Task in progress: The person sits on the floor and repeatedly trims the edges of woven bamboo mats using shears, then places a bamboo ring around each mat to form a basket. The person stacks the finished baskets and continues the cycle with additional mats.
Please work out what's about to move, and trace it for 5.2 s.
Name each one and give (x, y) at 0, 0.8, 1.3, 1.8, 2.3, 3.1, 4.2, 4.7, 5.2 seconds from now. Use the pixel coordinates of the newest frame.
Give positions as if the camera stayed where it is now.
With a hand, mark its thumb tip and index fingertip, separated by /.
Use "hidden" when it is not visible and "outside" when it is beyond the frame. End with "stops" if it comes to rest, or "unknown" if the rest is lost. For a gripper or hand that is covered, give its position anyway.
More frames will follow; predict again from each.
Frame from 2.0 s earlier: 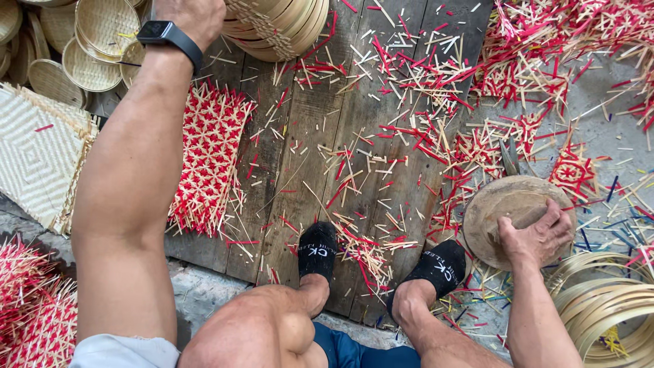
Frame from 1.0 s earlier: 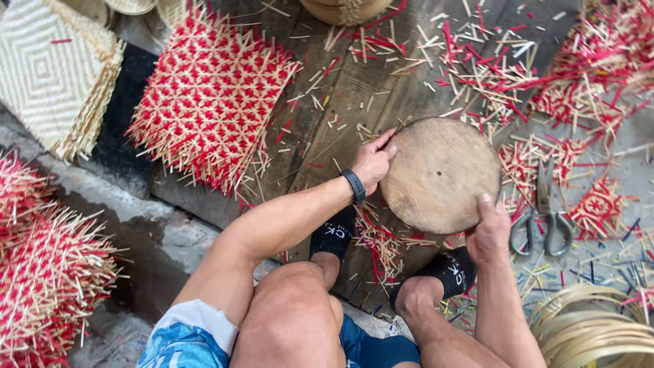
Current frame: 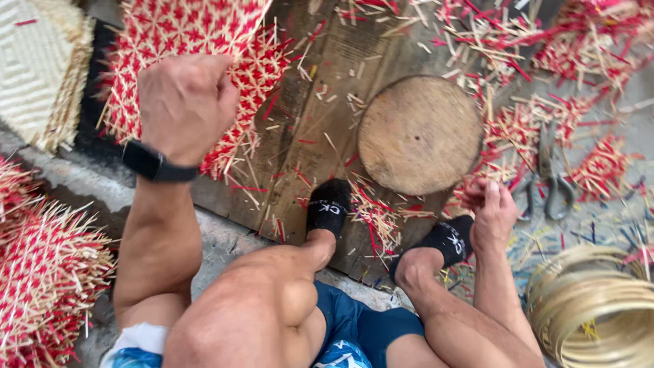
red and cream woven bamboo mat: (189, 36) (416, 157) (461, 136) (425, 127) (413, 131) (393, 108) (422, 148) stops
red and cream woven bamboo mat: hidden (351, 33) (248, 55) (179, 75) stops
thin bamboo ring: hidden hidden hidden hidden hidden hidden (645, 226) (499, 203) (491, 122)
left hand: (224, 88)/(230, 75) (343, 98)/(299, 71) (233, 116)/(233, 96) (294, 121)/(280, 113) (345, 120)/(335, 96) (341, 169)/(380, 135) (611, 85)/(585, 119) (496, 62)/(451, 91) (387, 3)/(387, 46)
right hand: (493, 184)/(479, 183) (468, 191)/(469, 175) (503, 197)/(510, 174) (466, 175)/(475, 159) (457, 175)/(465, 161) (540, 239)/(562, 246) outside outside/(635, 210) outside/(602, 203)

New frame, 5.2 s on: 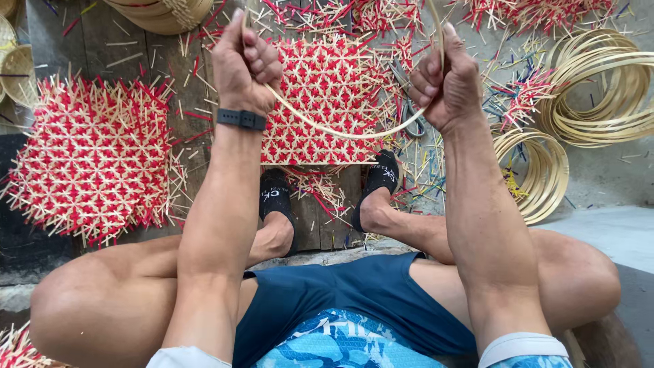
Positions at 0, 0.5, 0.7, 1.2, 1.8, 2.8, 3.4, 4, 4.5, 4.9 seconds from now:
red and cream woven bamboo mat: (319, 102) (319, 102) (319, 102) (319, 102) (319, 102) (319, 102) (319, 102) (308, 94) (309, 100) (309, 99)
thin bamboo ring: (342, 51) (330, 36) (330, 37) (320, 88) (312, 112) (295, 107) (290, 115) (291, 125) (303, 128) (305, 121)
left hand: (231, 7)/(247, 34) (234, 36)/(253, 63) (227, 37)/(245, 65) (250, 79)/(245, 70) (262, 114)/(258, 101) (251, 116)/(244, 107) (254, 77)/(247, 60) (281, 67)/(283, 61) (294, 65)/(284, 83) (307, 74)/(297, 81)
right hand: (455, 27)/(438, 67) (430, 59)/(407, 91) (427, 62)/(401, 95) (376, 82)/(378, 76) (362, 104)/(364, 96) (340, 92)/(345, 89) (295, 138)/(308, 87) (267, 166)/(271, 132) (312, 68)/(318, 93) (353, 55)/(342, 66)

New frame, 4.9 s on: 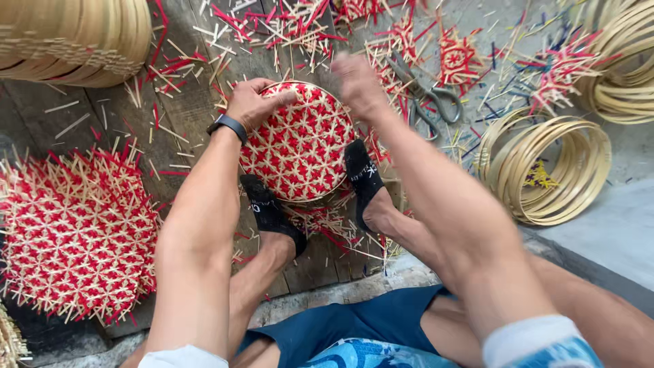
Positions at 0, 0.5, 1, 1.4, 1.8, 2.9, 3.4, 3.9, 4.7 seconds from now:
round wooden mold disc: hidden (311, 144) (302, 148) (300, 133) (310, 137) (316, 144) (318, 153) (317, 148) (317, 156)
red and cream woven bamboo mat: (298, 141) (319, 154) (305, 148) (305, 131) (313, 136) (315, 140) (320, 149) (320, 144) (321, 152)
large metal shears: (422, 95) (422, 95) (418, 97) (425, 160) (386, 137) (370, 108) (366, 111) stops
left hand: (291, 88)/(281, 94) (317, 180)/(317, 170) (335, 167)/(290, 125) (325, 139)/(283, 105) (338, 138)/(290, 115) (337, 162)/(312, 116) (329, 179)/(333, 125) (346, 171)/(329, 133) (326, 200)/(340, 158)
right hand: (341, 57)/(330, 68) (470, 103)/(479, 103) (420, 122)/(436, 100) (414, 173)/(430, 162) (390, 149)/(408, 143) (385, 120)/(401, 101) (391, 112)/(400, 103) (373, 117)/(392, 97) (384, 110)/(400, 103)

